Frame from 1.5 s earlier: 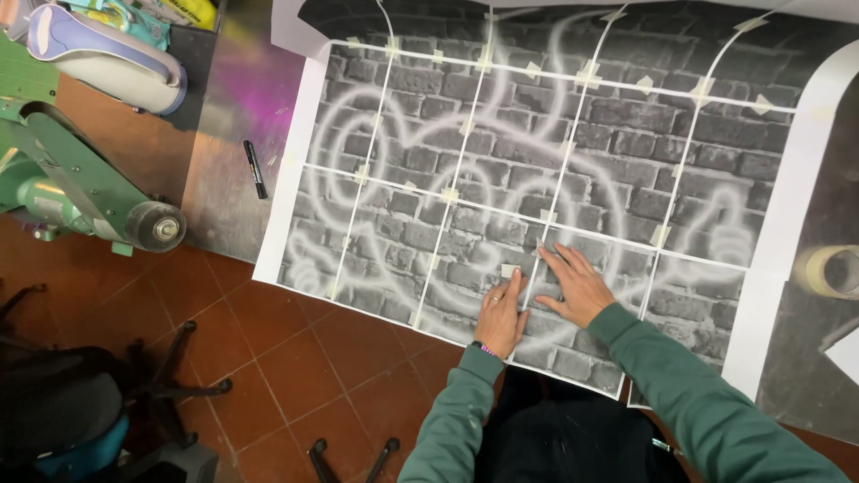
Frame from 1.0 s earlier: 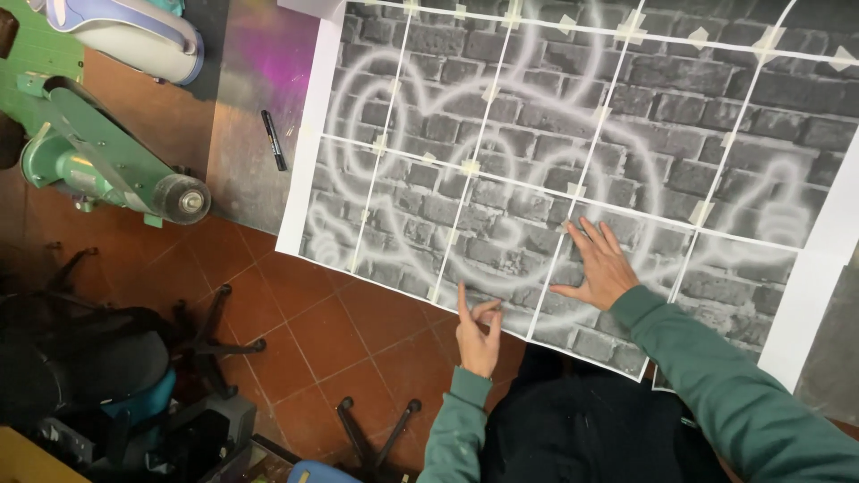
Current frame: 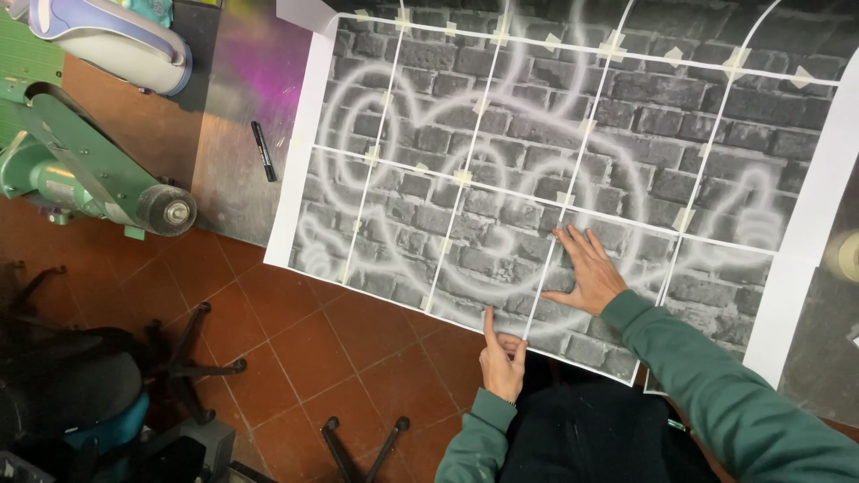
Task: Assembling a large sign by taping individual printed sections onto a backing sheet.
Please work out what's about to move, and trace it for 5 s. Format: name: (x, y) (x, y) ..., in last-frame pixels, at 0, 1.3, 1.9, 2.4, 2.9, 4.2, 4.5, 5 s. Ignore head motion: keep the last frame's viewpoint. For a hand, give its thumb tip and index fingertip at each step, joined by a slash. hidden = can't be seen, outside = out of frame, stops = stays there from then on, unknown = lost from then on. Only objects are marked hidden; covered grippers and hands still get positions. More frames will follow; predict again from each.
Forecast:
left hand: (523, 343)/(485, 308) (523, 346)/(480, 316) (522, 344)/(484, 313) (524, 345)/(483, 314) (570, 278)/(545, 238) (571, 251)/(546, 219) (571, 258)/(549, 219) (574, 251)/(553, 220)
right hand: (543, 299)/(560, 228) (543, 293)/(565, 227) (543, 293)/(563, 227) (544, 294)/(565, 229) (570, 262)/(590, 212) (586, 229)/(582, 188) (593, 253)/(588, 216) (581, 248)/(581, 245)

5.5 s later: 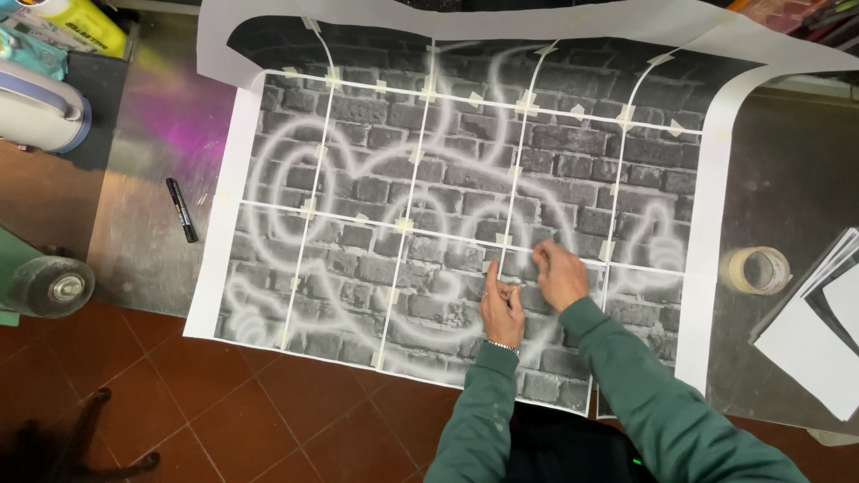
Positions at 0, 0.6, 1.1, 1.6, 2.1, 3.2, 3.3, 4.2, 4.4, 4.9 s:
small piece of masking tape: (487, 266) (478, 267) (477, 267) (476, 266) (477, 265) (486, 267) (486, 268) hidden hidden (472, 351)
left hand: (517, 288)/(496, 260) (514, 288)/(480, 260) (513, 288)/(479, 261) (512, 286)/(476, 260) (510, 286)/(478, 261) (509, 293)/(489, 264) (509, 293)/(490, 264) (487, 312)/(459, 279) (439, 371)/(408, 342) (490, 383)/(474, 349)
right hand: (537, 261)/(536, 258) (512, 251)/(509, 219) (504, 247)/(502, 219) (498, 247)/(517, 210) (496, 248)/(515, 213) (507, 279)/(514, 267) (508, 279)/(516, 271) (543, 332)/(556, 297) stops

